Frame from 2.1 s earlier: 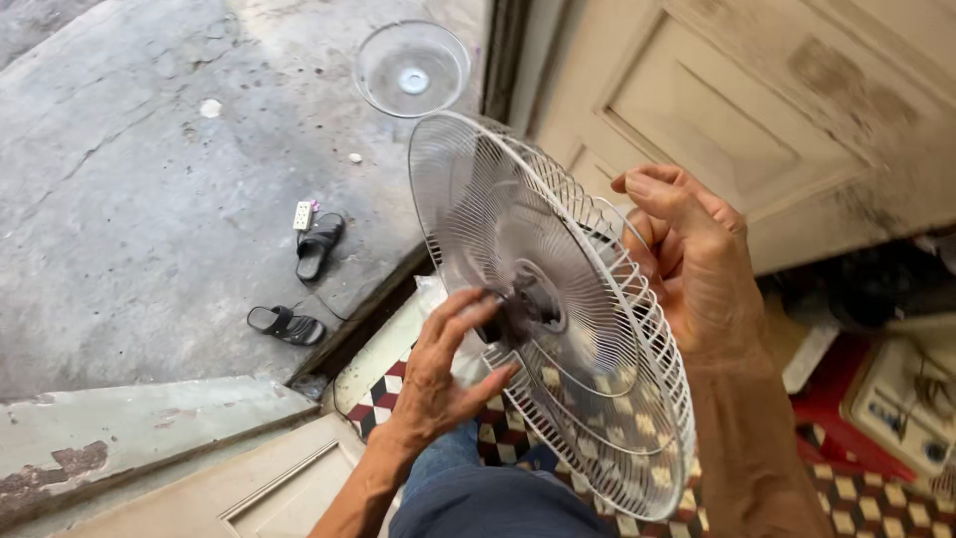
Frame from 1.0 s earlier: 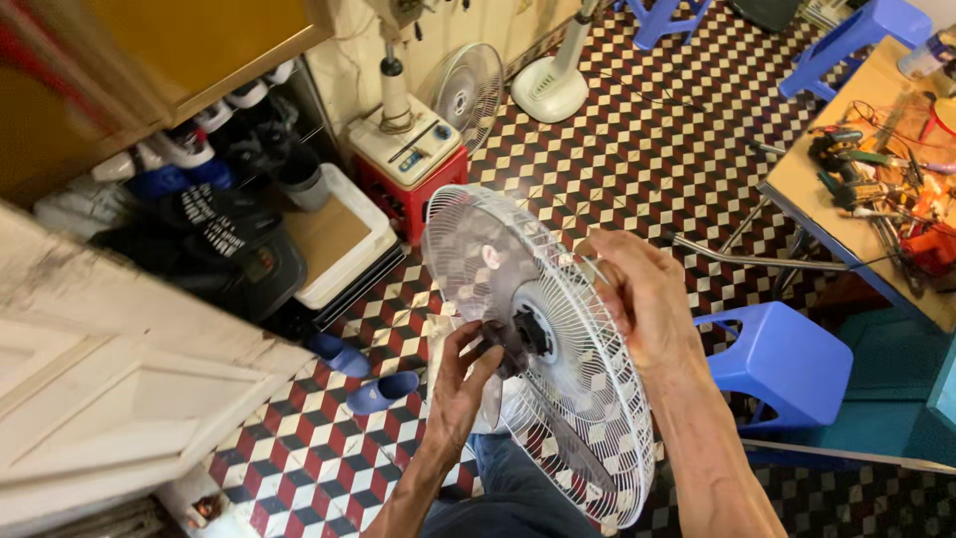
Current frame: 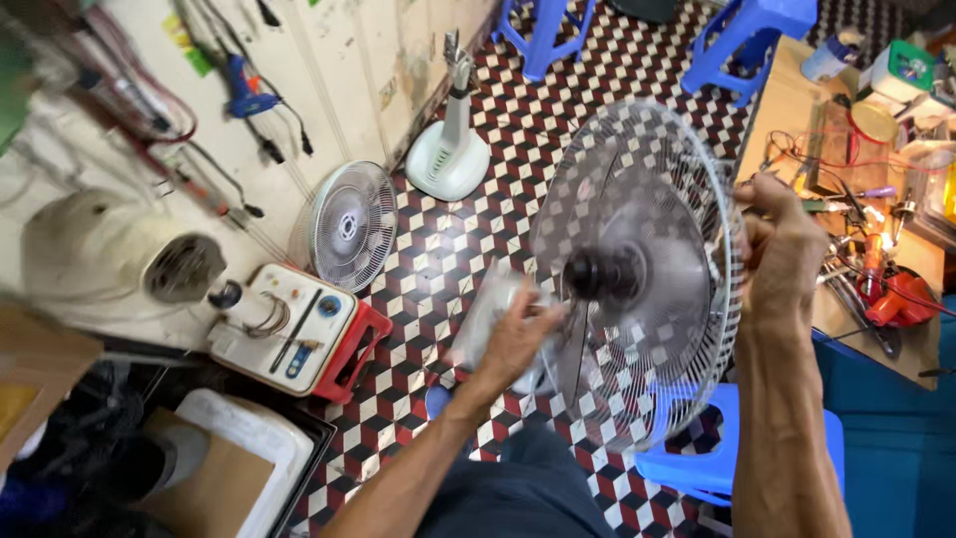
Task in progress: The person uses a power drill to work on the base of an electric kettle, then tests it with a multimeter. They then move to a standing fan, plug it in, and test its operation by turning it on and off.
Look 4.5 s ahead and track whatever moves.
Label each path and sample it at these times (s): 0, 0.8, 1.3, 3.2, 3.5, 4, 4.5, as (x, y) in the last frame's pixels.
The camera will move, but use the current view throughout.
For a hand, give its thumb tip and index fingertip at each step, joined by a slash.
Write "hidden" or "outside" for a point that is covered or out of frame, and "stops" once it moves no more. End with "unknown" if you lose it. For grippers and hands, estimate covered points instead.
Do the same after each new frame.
grey standing fan: (645, 281) (633, 49) (636, 13) (653, 48) stops
black power cord with plug: hidden hidden hidden (729, 186) (772, 200) (748, 134) (751, 105)
left hand: (555, 313)/(527, 280) (516, 147)/(506, 156) (555, 121)/(550, 132) outside/(816, 5) (725, 89)/(696, 115) (742, 93)/(766, 69) (757, 86)/(766, 71)
right hand: (770, 178)/(741, 196) outside/(701, 0) outside (681, 235)/(665, 249) (769, 175)/(740, 183) (773, 125)/(755, 116) (760, 118)/(731, 112)

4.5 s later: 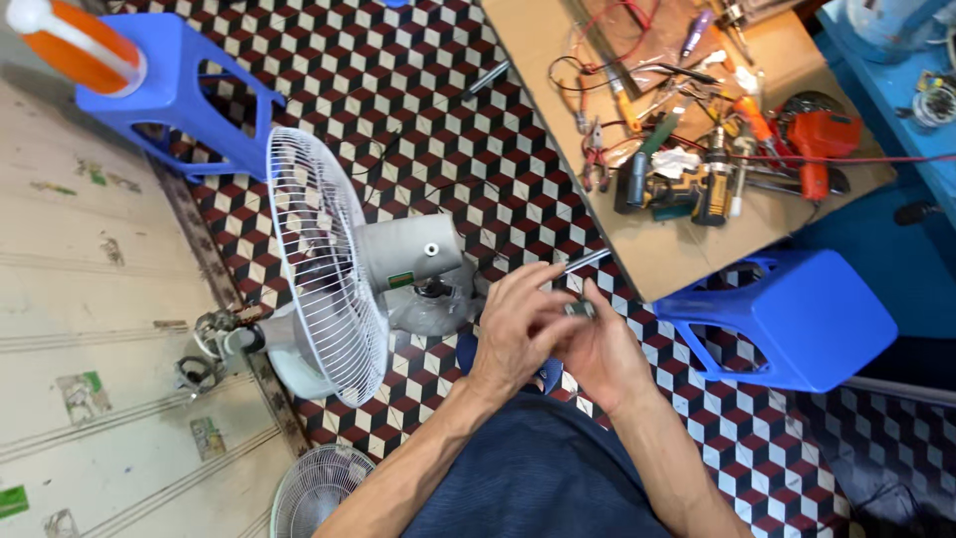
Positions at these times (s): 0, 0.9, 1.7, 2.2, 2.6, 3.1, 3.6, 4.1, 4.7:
grey standing fan: (381, 262) (381, 262) (346, 260) (347, 261) (349, 264) (358, 266) (345, 276) (389, 280) (445, 202)
black power cord with plug: (578, 309) (496, 280) (450, 245) (479, 255) (494, 272) (496, 283) (493, 292) (512, 277) (703, 287)
left hand: (572, 317)/(561, 287) (437, 288)/(413, 268) (429, 288)/(421, 276) (418, 280)/(419, 281) (421, 280)/(421, 286) (434, 282)/(426, 291) (438, 300)/(422, 284) (431, 297)/(424, 272) (607, 354)/(605, 331)
right hand: (593, 284)/(554, 291) (506, 306)/(502, 282) (453, 257)/(455, 257) (482, 274)/(479, 267) (499, 290)/(494, 291) (503, 303)/(496, 301) (500, 311)/(494, 310) (518, 296)/(511, 292) (850, 227)/(893, 176)

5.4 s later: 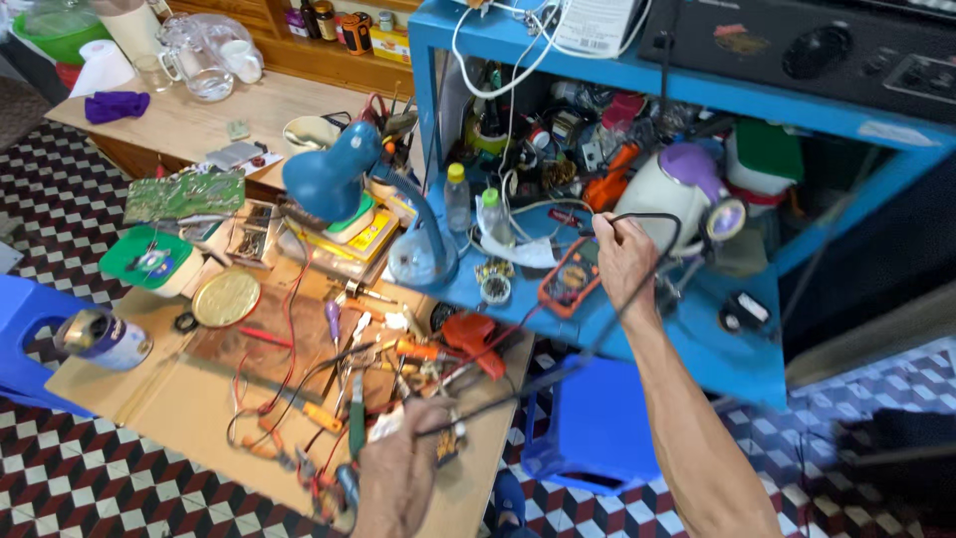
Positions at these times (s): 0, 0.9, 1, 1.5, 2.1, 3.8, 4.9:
black power cord with plug: (605, 329) (637, 284) (658, 280) (575, 269) (575, 264) (405, 491) (405, 491)
left hand: (434, 428)/(444, 404) (488, 351)/(488, 351) (486, 356)/(487, 357) (513, 337)/(504, 333) (508, 331)/(504, 326) outside outside
right hand: (600, 216)/(602, 218) (537, 135)/(539, 140) (522, 136)/(519, 142) (507, 168)/(505, 173) (504, 172)/(504, 179) unknown

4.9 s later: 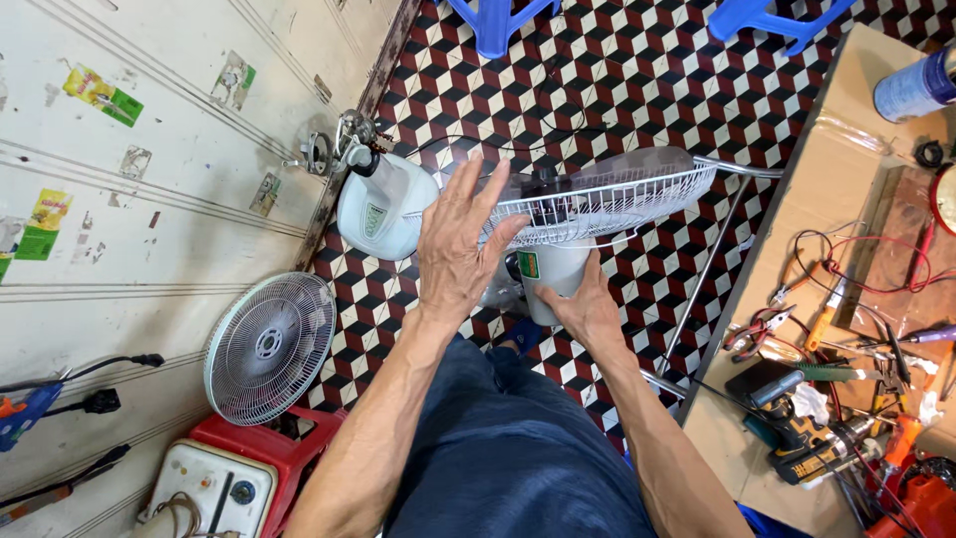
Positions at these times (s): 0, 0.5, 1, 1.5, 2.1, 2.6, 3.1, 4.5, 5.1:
grey standing fan: (556, 239) (536, 215) (531, 217) (503, 255) (590, 7) outside outside outside outside
open blue tin can: (914, 85) (914, 85) (914, 85) (914, 85) (914, 85) (914, 85) (914, 85) outside outside
left hand: (526, 224)/(503, 165) (481, 149)/(459, 113) (449, 284)/(450, 285) (539, 282)/(530, 261) (638, 95)/(612, 78) outside outside outside outside
right hand: (537, 294)/(598, 247) (538, 267)/(584, 225) (629, 317)/(644, 309) (568, 378)/(589, 366) (599, 352)/(598, 339) (770, 198)/(755, 187) outside outside outside

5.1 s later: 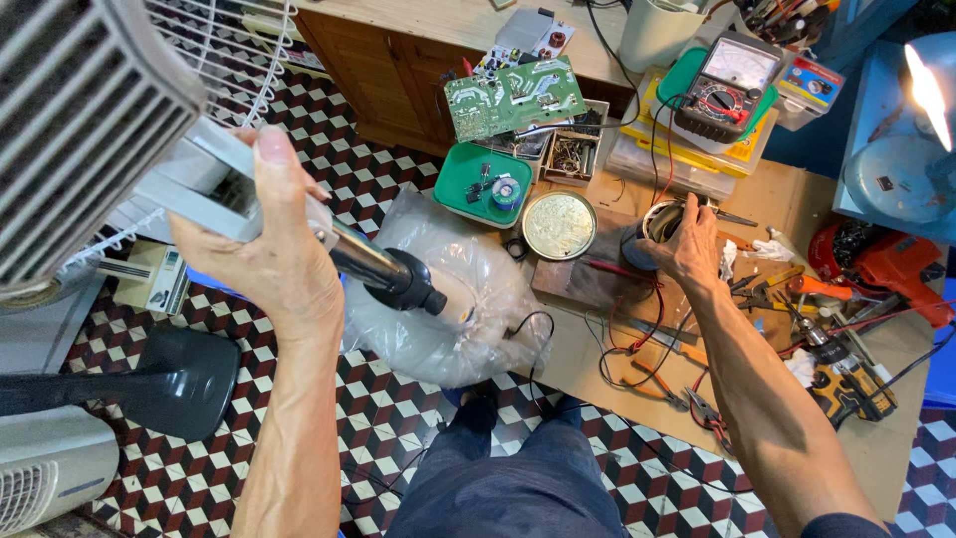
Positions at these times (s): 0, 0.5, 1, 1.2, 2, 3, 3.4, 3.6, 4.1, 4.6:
grey standing fan: (254, 194) (299, 183) (325, 158) (306, 175) (348, 98) (403, 98) (405, 111) (391, 111) (414, 113) (397, 121)
left hand: (272, 142)/(247, 143) (327, 135)/(300, 124) (361, 170)/(331, 131) (368, 180)/(343, 119) (364, 200)/(357, 167) (377, 203)/(375, 164) (371, 200)/(370, 168) (365, 207)/(363, 171) (370, 197)/(370, 163) (371, 202)/(364, 173)
right hand: (637, 244)/(692, 192) (543, 332)/(544, 326) (447, 265)/(459, 276) (439, 284)/(460, 302) (448, 293)/(480, 296) (478, 293)/(499, 300) (474, 280)/(490, 279) (449, 309)/(480, 317) (473, 277)/(493, 279) (460, 303)/(482, 304)

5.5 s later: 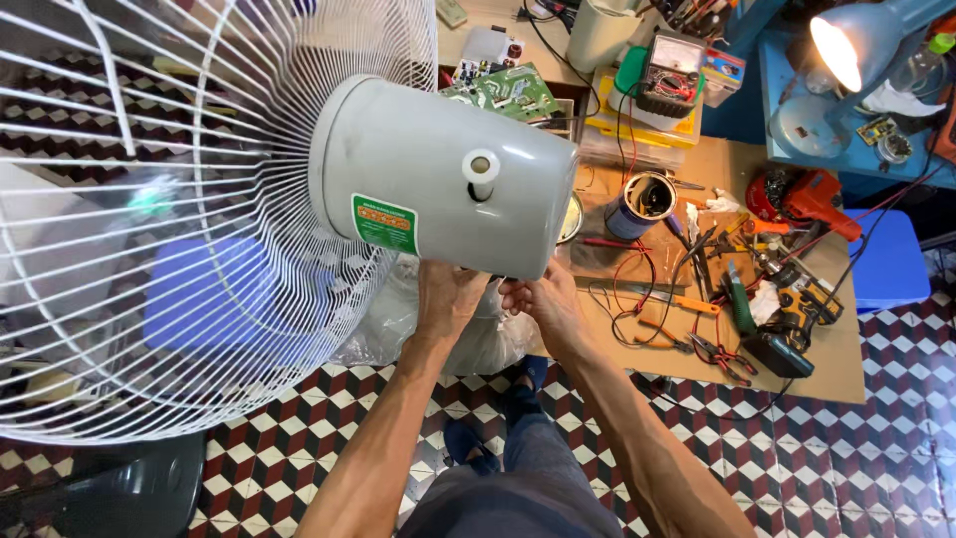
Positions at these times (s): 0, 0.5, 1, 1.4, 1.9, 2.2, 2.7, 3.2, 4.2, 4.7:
grey standing fan: (411, 187) (438, 170) (441, 179) (437, 179) (435, 186) (441, 206) (446, 184) (442, 177) stops
left hand: (496, 253)/(486, 250) (509, 242)/(506, 231) (503, 241)/(498, 227) (510, 244)/(500, 224) (507, 247)/(502, 226) (505, 260)/(502, 247) (482, 286)/(443, 248) (437, 295)/(425, 265) (350, 308)/(363, 304) (173, 140)/(225, 97)
right hand: (521, 260)/(514, 268) (533, 242)/(523, 278) (522, 252)/(519, 285) (521, 247)/(518, 271) (522, 242)/(520, 276) (519, 244)/(519, 274) (531, 241)/(529, 274) (535, 258)/(519, 286) (476, 280)/(511, 273) (469, 283)/(481, 269)

